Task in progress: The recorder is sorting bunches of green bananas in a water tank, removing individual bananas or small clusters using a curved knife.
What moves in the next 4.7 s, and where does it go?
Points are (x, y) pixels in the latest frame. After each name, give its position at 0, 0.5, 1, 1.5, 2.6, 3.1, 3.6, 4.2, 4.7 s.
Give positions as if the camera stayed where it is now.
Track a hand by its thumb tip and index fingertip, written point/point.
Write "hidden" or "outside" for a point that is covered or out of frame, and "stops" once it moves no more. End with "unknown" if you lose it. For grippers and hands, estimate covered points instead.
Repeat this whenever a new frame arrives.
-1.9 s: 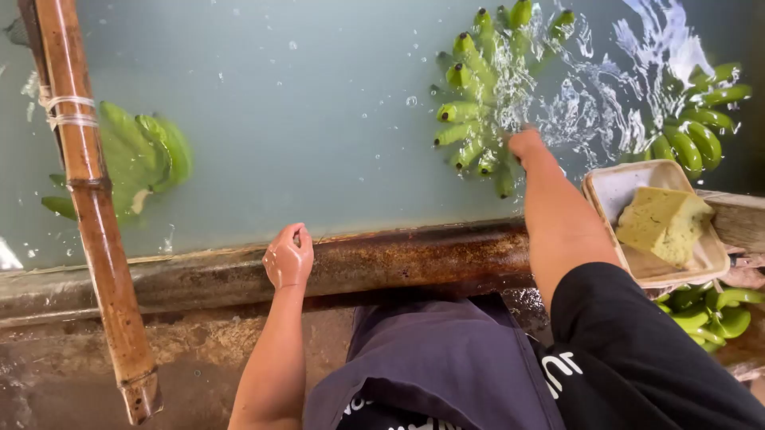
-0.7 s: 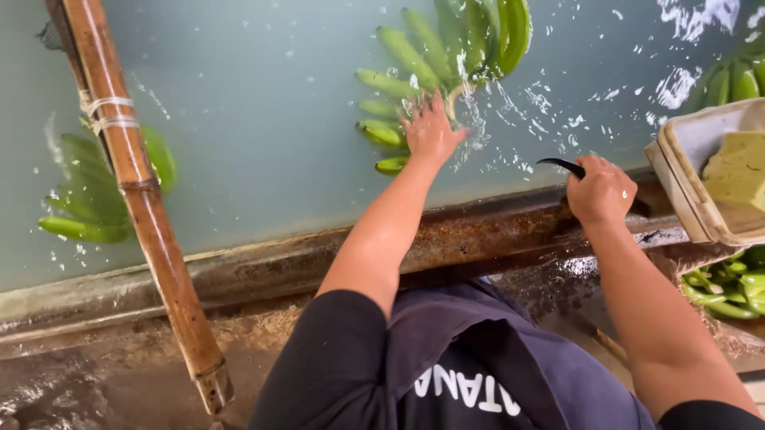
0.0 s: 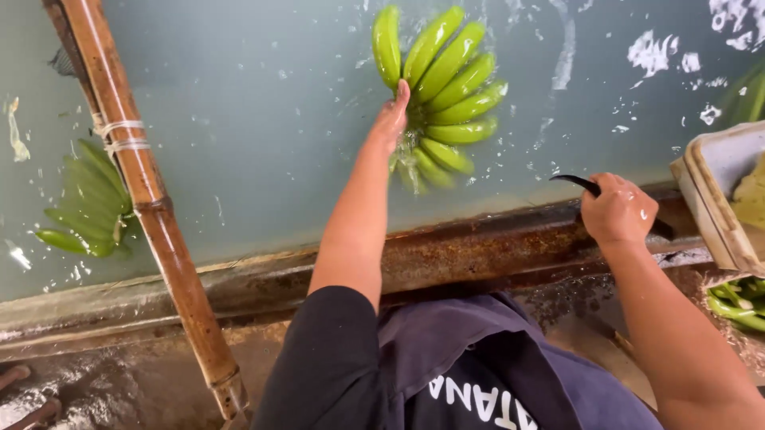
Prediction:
curved black knife: (594, 188) (599, 185) (597, 178) (597, 177) (607, 174) (610, 174) (614, 170) (615, 160) (616, 161)
green banana bunch: (440, 96) (433, 104) (423, 110) (412, 109) (352, 108) (347, 136) (343, 124) (339, 129) (329, 136)
left hand: (404, 86)/(405, 112) (362, 105)/(388, 97) (354, 124)/(386, 102) (353, 132)/(377, 121) (363, 109)/(344, 98) (386, 144)/(392, 130) (363, 122)/(372, 125) (359, 123)/(359, 126) (345, 134)/(347, 130)
right hand: (590, 188)/(595, 181) (594, 184)/(600, 179) (595, 181)/(601, 175) (594, 177)/(601, 174) (605, 180)/(609, 175) (609, 179)/(612, 173) (612, 177)/(614, 171) (617, 168)/(618, 158) (621, 168)/(620, 162)

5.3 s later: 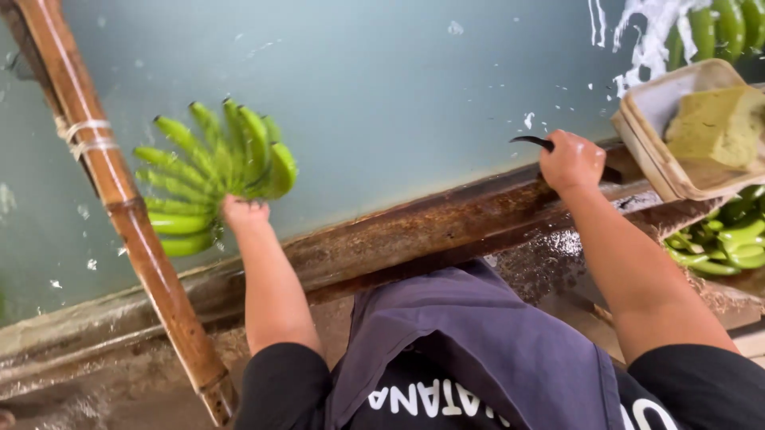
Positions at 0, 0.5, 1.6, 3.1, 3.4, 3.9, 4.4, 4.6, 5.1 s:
curved black knife: (549, 146) (538, 105) outside (551, 143) (556, 141) (561, 143) (563, 135) stops
green banana bunch: (215, 173) (84, 149) stops
green banana bunch: hidden hidden outside (444, 68) (456, 67) (423, 75) (389, 73) (381, 66) (374, 54)
left hand: (232, 191)/(240, 185) (377, 198)/(359, 186) (374, 201)/(363, 196) (460, 92)/(451, 73) (442, 66)/(430, 63) (350, 75)/(377, 64) (329, 102)/(361, 79) (324, 94)/(349, 81) (346, 62)/(354, 66)
right hand: (546, 148)/(551, 142) (531, 109)/(536, 105) outside (547, 145)/(549, 129) (552, 143)/(555, 129) (556, 142)/(559, 134) (565, 132)/(562, 126) stops

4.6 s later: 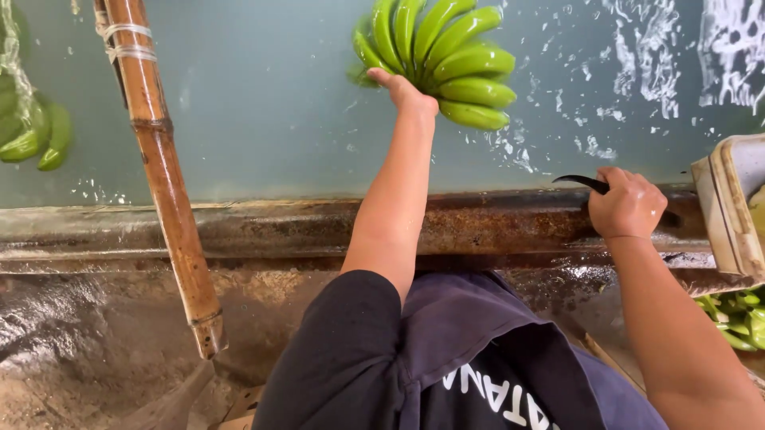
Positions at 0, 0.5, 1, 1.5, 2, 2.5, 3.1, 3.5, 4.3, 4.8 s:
curved black knife: (600, 186) (601, 188) (604, 186) (613, 168) (485, 84) (569, 62) outside (735, 415) outside outside
green banana bunch: (436, 60) (431, 43) (467, 52) (467, 71) (450, 74) (449, 96) (426, 95) (413, 81) (77, 116) (77, 116)
single green banana: hidden hidden hidden (371, 58) (361, 57) (390, 58) (693, 316) outside hidden hidden
left hand: (367, 72)/(397, 64) (400, 43)/(406, 48) (408, 33)/(394, 13) (388, 63)/(367, 53) (380, 63)/(366, 48) (407, 70)/(388, 38) (418, 117)/(391, 138) (393, 103)/(384, 106) (346, 155)/(319, 133) (388, 197)/(380, 185)
right hand: (604, 184)/(602, 179) (608, 186)/(604, 179) (611, 186)/(606, 179) (578, 170)/(603, 162) (436, 85)/(455, 92) (529, 63)/(543, 55) (727, 342)/(727, 324) outside (756, 67)/outside (729, 91)/(762, 74)

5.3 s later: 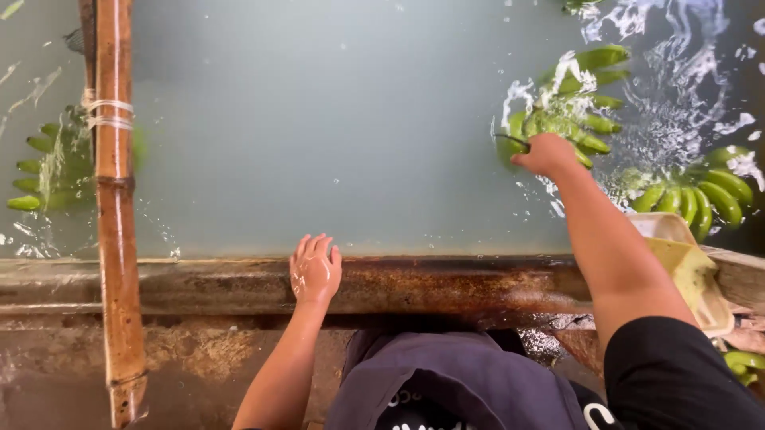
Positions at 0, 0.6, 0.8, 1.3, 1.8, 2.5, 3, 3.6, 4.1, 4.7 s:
curved black knife: (526, 147) (501, 192) (507, 195) (494, 192) (487, 158) (464, 161) (438, 135) (419, 167) (410, 159) (454, 142)
green banana bunch: (568, 107) (446, 143) (426, 146) (408, 144) (379, 157) (368, 147) (367, 156) (366, 161) (365, 143) (365, 151)
left hand: (334, 248)/(329, 240) (388, 205)/(386, 188) (427, 185)/(442, 156) (413, 156)/(400, 154) (328, 148)/(350, 145) (322, 140)/(352, 153) (363, 150)/(357, 156) (390, 178)/(373, 167) (397, 176)/(380, 160) (381, 188)/(376, 176)
right hand: (512, 162)/(533, 158) (494, 201)/(497, 177) (500, 195)/(507, 176) (494, 176)/(488, 174) (478, 150)/(481, 150) (455, 133)/(457, 140) (420, 118)/(426, 125) (425, 172)/(419, 150) (414, 165)/(409, 143) (435, 145)/(446, 139)

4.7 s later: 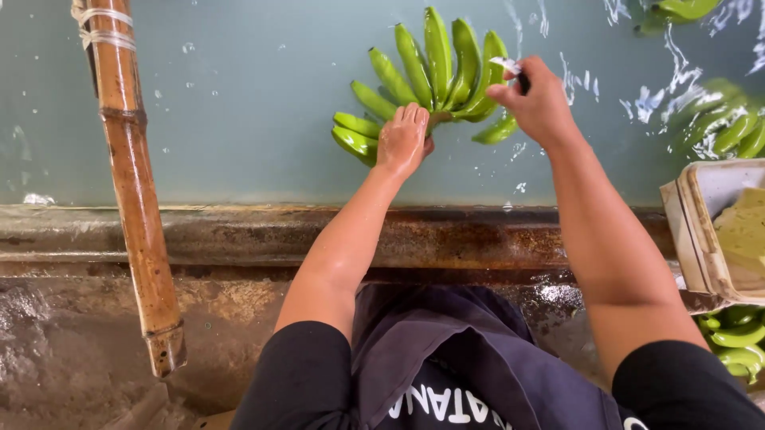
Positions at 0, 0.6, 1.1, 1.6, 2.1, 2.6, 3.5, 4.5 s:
curved black knife: (522, 81) (517, 106) (537, 165) (609, 152) outside (712, 413) (644, 379) (581, 230)
green banana bunch: (424, 90) (421, 100) (414, 96) (353, 104) (187, 89) (24, 161) stops
green banana bunch: (679, 13) (679, 13) (679, 13) (679, 13) (679, 13) (679, 13) (560, 66) (478, 108)
single green banana: (496, 130) (496, 130) (495, 176) (621, 135) (731, 361) hidden hidden hidden
left hand: (427, 135)/(423, 121) (425, 144)/(424, 129) (419, 148)/(405, 144) (358, 126)/(350, 140) (263, 99)/(244, 91) (600, 78)/(616, 57) (542, 131)/(549, 82) (414, 85)/(429, 86)
right hand: (499, 85)/(511, 78) (467, 131)/(498, 81) (499, 152)/(509, 127) (587, 148)/(614, 146) (745, 386)/(732, 384) (751, 398)/(741, 392) (629, 373)/(623, 370) (576, 236)/(582, 215)

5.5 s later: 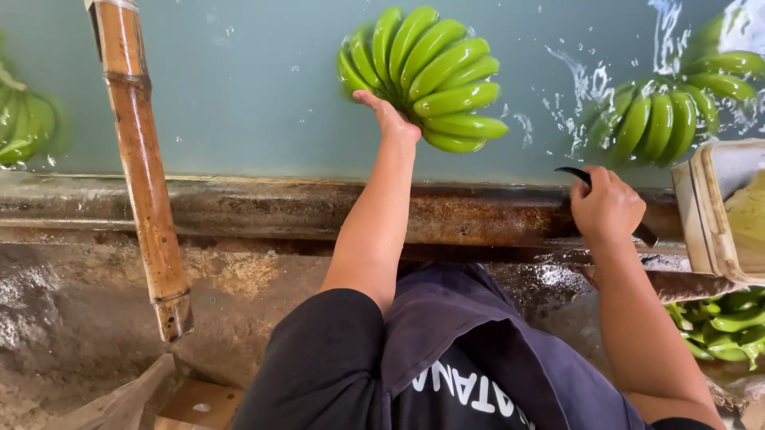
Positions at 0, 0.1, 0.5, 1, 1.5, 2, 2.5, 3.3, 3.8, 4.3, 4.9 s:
curved black knife: (592, 183) (591, 176) (491, 107) (446, 115) (468, 124) (488, 133) (527, 130) (756, 420) (726, 407) (708, 420) (652, 291)
green banana bunch: (424, 78) (419, 79) (414, 88) (397, 75) (398, 60) (400, 77) (413, 31) (328, 37) (210, 16) stops
green banana bunch: (675, 105) (675, 105) (675, 105) (675, 105) (675, 105) (675, 105) (675, 105) (675, 105) (675, 105) (553, 116) (539, 84)
single green banana: hidden hidden hidden hidden hidden hidden (486, 90) (713, 335) outside hidden hidden
left hand: (352, 95)/(391, 85) (359, 91)/(394, 83) (422, 88)/(419, 106) (420, 82)/(410, 92) (425, 90)/(417, 86) (379, 72)/(395, 83) (415, 59)/(397, 56) (360, 74)/(370, 55) (546, 55)/(529, 48) (521, 70)/(500, 84) (494, 62)/(501, 64)
right hand: (584, 179)/(589, 173) (566, 174)/(586, 160) (495, 122)/(488, 93) (456, 132)/(439, 98) (447, 118)/(434, 101) (442, 100)/(456, 78) (485, 120)/(521, 118) (724, 358)/(740, 361) outside (718, 379)/(708, 383) (628, 274)/(606, 263)

